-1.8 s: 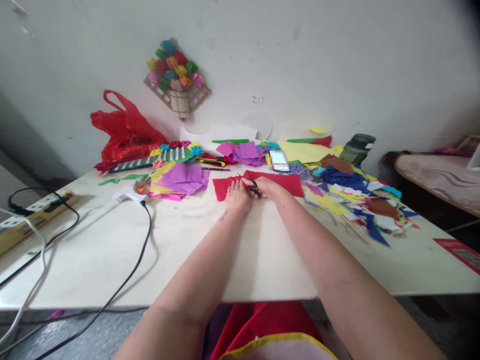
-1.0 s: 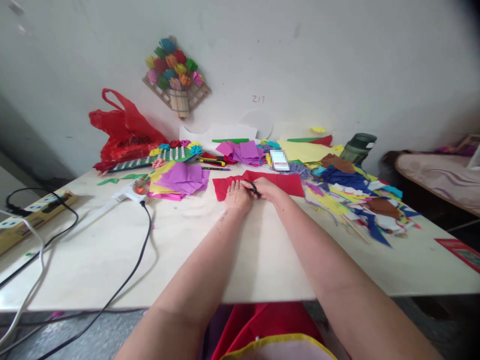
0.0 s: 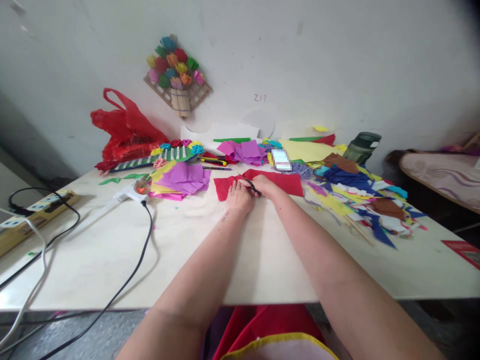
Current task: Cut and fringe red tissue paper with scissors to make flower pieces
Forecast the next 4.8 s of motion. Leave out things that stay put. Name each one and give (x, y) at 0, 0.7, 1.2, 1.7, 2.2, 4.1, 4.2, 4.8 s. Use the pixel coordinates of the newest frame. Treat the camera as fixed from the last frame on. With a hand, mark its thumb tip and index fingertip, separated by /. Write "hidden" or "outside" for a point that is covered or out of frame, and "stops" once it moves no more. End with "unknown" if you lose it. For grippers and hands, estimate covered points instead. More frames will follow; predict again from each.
black-handled scissors: (251, 186) (250, 185) (249, 185) (248, 184) (249, 185) (293, 192) (293, 192) (300, 191)
long red tissue paper strip: (273, 181) (273, 181) (273, 181) (272, 181) (285, 182) stops
small red tissue paper piece: hidden hidden hidden hidden hidden (234, 189) (233, 189) (237, 173)
small red tissue paper piece: (225, 188) (225, 188) (225, 188) (225, 188) (225, 188) (234, 188) (234, 188) (237, 172)
left hand: (253, 191)/(243, 183) (253, 190)/(244, 183) (252, 191)/(244, 183) (252, 191)/(244, 182) (251, 190)/(244, 183) (226, 189)/(214, 187) (225, 189)/(217, 187) (234, 173)/(230, 172)
right hand: (238, 182)/(249, 189) (236, 182)/(246, 188) (235, 183)/(246, 188) (234, 182)/(244, 185) (234, 181)/(246, 186) (294, 189)/(302, 184) (294, 187)/(301, 182) (262, 168)/(257, 179)

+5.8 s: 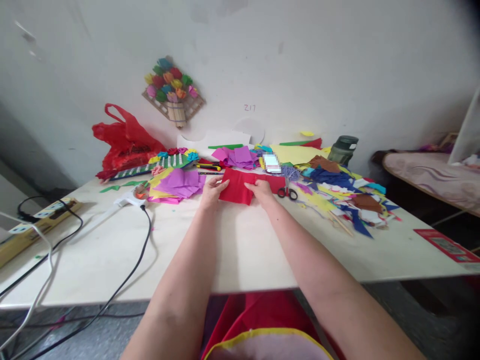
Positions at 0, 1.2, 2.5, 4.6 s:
right hand: (244, 183)/(246, 185) (248, 181)/(248, 174) (245, 184)/(247, 182) (245, 183)/(248, 181)

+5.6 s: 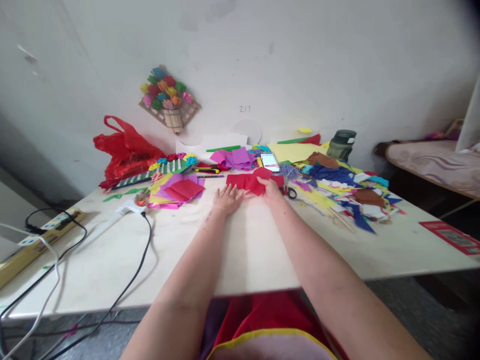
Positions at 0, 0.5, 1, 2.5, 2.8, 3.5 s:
long red tissue paper strip: (250, 184) (249, 183) (257, 186) (253, 192) stops
small red tissue paper piece: (263, 175) (263, 175) (248, 178) (265, 172) (256, 180) hidden
left hand: (242, 195)/(239, 188) (240, 189)/(235, 186) (225, 190)/(222, 186) (225, 191)/(222, 193) (221, 189)/(221, 190) (222, 197)/(223, 186)
right hand: (257, 177)/(259, 173) (257, 174)/(259, 172) (248, 181)/(247, 183) (268, 173)/(265, 175) (259, 177)/(257, 177) unknown

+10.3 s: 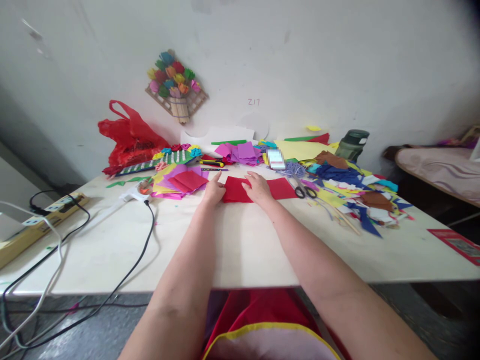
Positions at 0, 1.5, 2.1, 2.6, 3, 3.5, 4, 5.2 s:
long red tissue paper strip: (270, 188) (266, 189) (266, 189) (266, 189) (266, 189) (266, 189) (266, 189) (259, 190)
left hand: (225, 193)/(221, 172) (227, 193)/(221, 176) (226, 194)/(230, 185) (228, 194)/(226, 178) (226, 186)/(221, 179) (225, 188)/(218, 180) unknown
right hand: (243, 183)/(243, 176) (232, 194)/(233, 186) unknown

